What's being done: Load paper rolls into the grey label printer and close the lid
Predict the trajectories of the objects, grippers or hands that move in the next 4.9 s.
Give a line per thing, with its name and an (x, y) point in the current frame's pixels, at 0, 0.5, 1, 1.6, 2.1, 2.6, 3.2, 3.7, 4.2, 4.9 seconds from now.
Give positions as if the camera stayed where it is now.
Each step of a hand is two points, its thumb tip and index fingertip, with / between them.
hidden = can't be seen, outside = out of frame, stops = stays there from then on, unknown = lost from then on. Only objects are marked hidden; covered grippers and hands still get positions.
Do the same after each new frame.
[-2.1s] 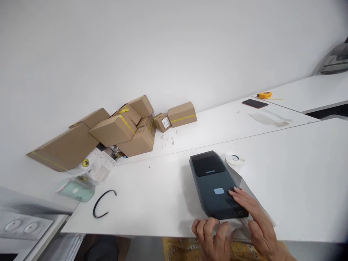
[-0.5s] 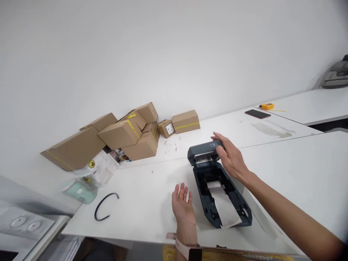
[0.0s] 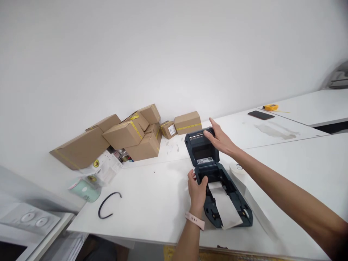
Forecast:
grey label printer: (217, 181) (218, 180) (218, 179) (217, 182) (218, 182) (217, 181) (214, 182) (215, 181) (215, 180) (222, 192)
small paper roll: (215, 187) (215, 187) (215, 188) (261, 185) (258, 185) stops
large paper roll: (238, 170) (238, 170) (238, 170) (238, 170) (238, 170) (234, 166) (214, 184) (213, 182) (214, 182) hidden
left hand: (204, 177)/(193, 171) (206, 176)/(193, 167) (201, 178)/(194, 167) (201, 177)/(196, 169) (200, 177)/(197, 169) (199, 177)/(202, 174) (198, 177)/(202, 174) (200, 182)/(198, 177) (221, 224)/(233, 245) (236, 241)/outside
right hand: (206, 132)/(209, 118) (214, 187)/(212, 186) (219, 192)/(216, 188) (259, 187)/(254, 177) (249, 174)/(241, 161) (236, 170)/(225, 157) (220, 196)/(205, 179) (211, 185)/(206, 176) (205, 126)/(198, 130) (238, 209)/(225, 198)

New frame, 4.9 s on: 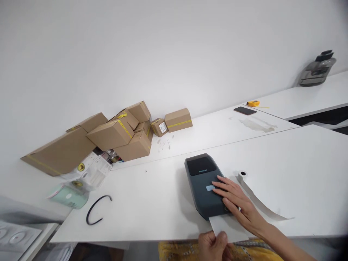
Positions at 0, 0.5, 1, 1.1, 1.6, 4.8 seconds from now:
left hand: (223, 231)/(232, 248) (199, 204)/(188, 197) (203, 198)/(192, 191) (203, 198)/(192, 191) (205, 200)/(192, 191) (197, 208)/(188, 194)
right hand: (225, 200)/(213, 191) (226, 197)/(218, 188) (227, 192)/(224, 177) (227, 192)/(224, 177) (228, 193)/(224, 177) (232, 202)/(229, 183)

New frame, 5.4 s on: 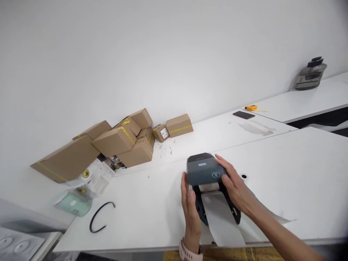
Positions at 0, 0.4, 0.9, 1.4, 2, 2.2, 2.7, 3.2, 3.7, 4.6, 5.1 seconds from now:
small paper roll: (244, 178) (244, 178) (244, 178) (244, 178) (244, 178) (244, 178) (244, 178) (221, 174) (210, 183) (207, 188) (207, 188)
large paper roll: (209, 187) (209, 187) (209, 187) (207, 184) (234, 167) (227, 165) (222, 166) stops
left hand: (189, 189)/(182, 176) (199, 190)/(198, 182) (194, 184)/(194, 178) (193, 177)/(189, 171) (194, 176)/(188, 172) (194, 176)/(189, 173) (194, 176)/(192, 174) (193, 176)/(191, 174) (197, 178)/(196, 177) (210, 204)/(213, 207) (215, 218)/(223, 222)
right hand: (221, 174)/(215, 160) (204, 132)/(200, 129) (198, 165)/(194, 161) (207, 194)/(198, 179) (241, 173)/(225, 159) (233, 171)/(221, 159) (244, 172)/(234, 167) (223, 180)/(218, 175) (201, 185)/(199, 178) (208, 191)/(206, 184) (195, 152)/(194, 154)

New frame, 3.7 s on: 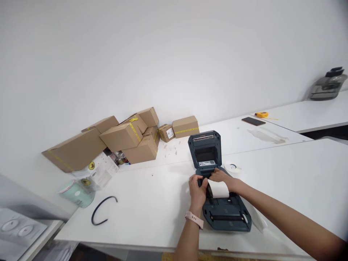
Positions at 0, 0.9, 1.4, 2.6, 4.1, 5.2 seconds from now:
grey label printer: (217, 184) (218, 184) (218, 184) (219, 194) (220, 195) (221, 189)
left hand: (205, 180)/(203, 180) (219, 208)/(223, 212) (225, 223)/(233, 228) (223, 235)/(232, 235) (220, 235)/(230, 238) (224, 245)/(219, 229)
right hand: (208, 187)/(206, 181) (215, 194)/(214, 188) (207, 153)/(204, 155) (239, 221)/(226, 207) (243, 223)/(230, 207) (221, 157)/(219, 141)

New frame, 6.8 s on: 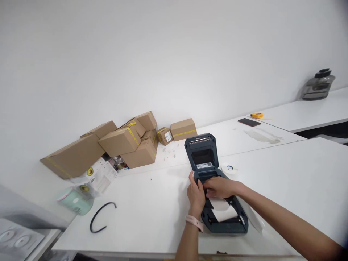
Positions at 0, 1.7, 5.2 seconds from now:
grey label printer: (215, 186) (216, 188) (217, 193)
small paper roll: (214, 196) (248, 189) (248, 189)
large paper roll: (230, 170) (215, 177) hidden
left hand: (198, 181)/(193, 172) (199, 180)/(202, 178) unknown
right hand: (208, 195)/(207, 195) (222, 184)/(210, 170) (244, 220)/(228, 209)

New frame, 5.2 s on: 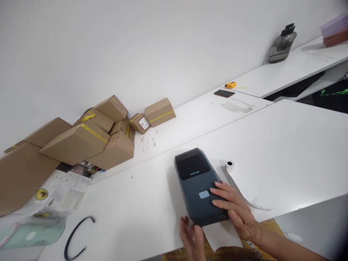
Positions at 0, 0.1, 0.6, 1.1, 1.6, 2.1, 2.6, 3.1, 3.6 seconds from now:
right hand: (231, 213)/(214, 204) (231, 212)/(214, 205) (231, 212)/(214, 204) (231, 211)/(214, 205) (228, 219)/(214, 195) (219, 211)/(206, 201) (213, 210)/(204, 199) (225, 207)/(214, 184) (224, 209)/(215, 181)

